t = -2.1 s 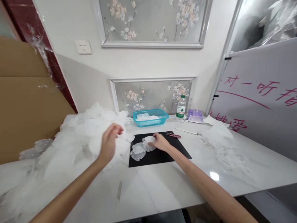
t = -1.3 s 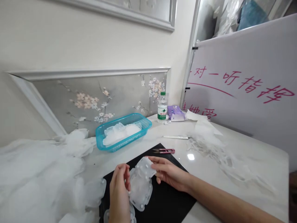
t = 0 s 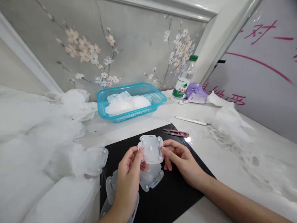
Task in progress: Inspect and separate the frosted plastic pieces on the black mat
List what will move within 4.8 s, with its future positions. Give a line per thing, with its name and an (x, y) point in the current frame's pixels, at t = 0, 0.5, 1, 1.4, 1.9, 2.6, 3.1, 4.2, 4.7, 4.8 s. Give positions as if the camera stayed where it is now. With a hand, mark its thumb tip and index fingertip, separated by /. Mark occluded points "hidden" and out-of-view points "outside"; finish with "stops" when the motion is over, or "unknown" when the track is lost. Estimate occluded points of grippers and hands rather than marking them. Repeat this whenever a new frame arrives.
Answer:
frosted plastic piece: (150, 149) (151, 149) (152, 147) (150, 151) (150, 150) (150, 150) (150, 150) (135, 69) hidden hidden
frosted plastic piece: (151, 176) (151, 176) (151, 176) (151, 176) (151, 176) (151, 176) (151, 176) (151, 176) (148, 171) (153, 163)
left hand: (145, 148)/(145, 150) (141, 147)/(143, 156) (142, 147)/(143, 157) (144, 149)/(137, 138) (144, 151)/(137, 141) (144, 151)/(142, 144) (141, 151)/(141, 144) (137, 155)/(138, 146) (136, 157)/(138, 157) (136, 156)/(138, 157)
right hand: (161, 147)/(159, 148) (163, 146)/(160, 146) (165, 145)/(161, 147) (162, 151)/(158, 139) (161, 150)/(157, 141) (160, 150)/(158, 147) (161, 148)/(159, 147) (147, 72)/(148, 75) (152, 162)/(154, 157) (157, 152)/(158, 152)

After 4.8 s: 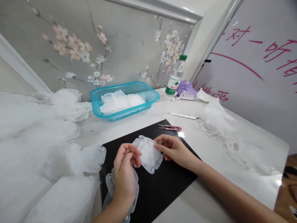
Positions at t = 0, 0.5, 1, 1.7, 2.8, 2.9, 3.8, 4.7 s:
frosted plastic piece: (150, 154) (155, 141) (160, 138) (152, 140) (154, 142) (154, 142) (135, 88) hidden
left hand: (134, 151)/(135, 151) (150, 144)/(138, 138) (146, 144)/(147, 147) (140, 143)/(139, 143) (142, 145)/(138, 137) (142, 146)/(138, 137) (134, 147)/(135, 147) (145, 143)/(143, 140)
right hand: (153, 146)/(154, 146) (165, 136)/(167, 139) (170, 135)/(172, 138) (162, 140)/(160, 144) (163, 141)/(157, 134) (163, 141)/(157, 134) (148, 89)/(147, 82) (157, 135)/(156, 132)

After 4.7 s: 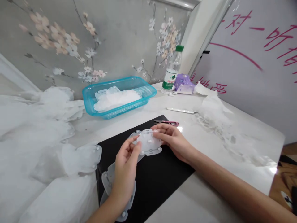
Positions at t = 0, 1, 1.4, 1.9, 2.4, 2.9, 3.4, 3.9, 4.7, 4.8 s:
left hand: (140, 141)/(138, 138) (133, 140)/(136, 141) (139, 142)/(132, 135) (142, 144)/(136, 136) (142, 144)/(136, 136) (142, 144)/(137, 137) (142, 144)/(136, 137) (142, 144)/(136, 137) (132, 142)/(129, 138) (131, 142)/(128, 139)
right hand: (152, 132)/(151, 129) (160, 132)/(158, 136) (155, 140)/(155, 129) (164, 123)/(163, 128) (165, 123)/(167, 133) (161, 126)/(164, 135) (209, 105)/(208, 109) (178, 114)/(179, 112) (157, 141)/(158, 142) (157, 138)/(159, 140)

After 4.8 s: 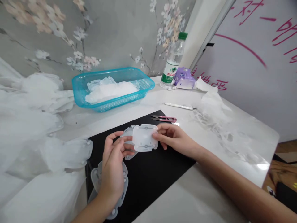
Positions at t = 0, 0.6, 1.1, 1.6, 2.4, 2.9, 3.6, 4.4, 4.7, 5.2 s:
frosted plastic piece: (129, 140) (129, 140) (139, 138) (143, 136) (142, 135) (140, 135) (140, 137) hidden hidden hidden
frosted plastic piece: hidden hidden (132, 150) (132, 150) (132, 150) (132, 150) (132, 150) (132, 150) (130, 156) (146, 137)
left hand: (124, 138)/(121, 135) (122, 139)/(121, 139) (122, 139)/(121, 139) (132, 135)/(126, 129) (134, 138)/(132, 135) (135, 139)/(129, 136) (127, 139)/(122, 136) (121, 145)/(119, 142) (122, 145)/(119, 143) (136, 138)/(135, 142)
right hand: (152, 135)/(154, 137) (131, 105)/(135, 100) (145, 134)/(146, 129) (150, 134)/(151, 134) (152, 130)/(151, 134) (150, 136)/(148, 120) (150, 133)/(150, 135) (133, 82)/(136, 83) (139, 152)/(143, 144) (153, 132)/(155, 132)

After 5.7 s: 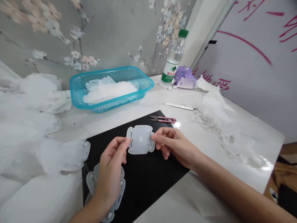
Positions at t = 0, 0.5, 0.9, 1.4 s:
frosted plastic piece: (141, 139) (140, 143) (138, 143) (126, 64)
left hand: (128, 139)/(128, 147) (125, 140)/(128, 142) (133, 142)/(124, 137) (116, 141)/(127, 152)
right hand: (151, 139)/(156, 142) (152, 133)/(152, 139) (147, 143)/(149, 133) (136, 76)/(139, 82)

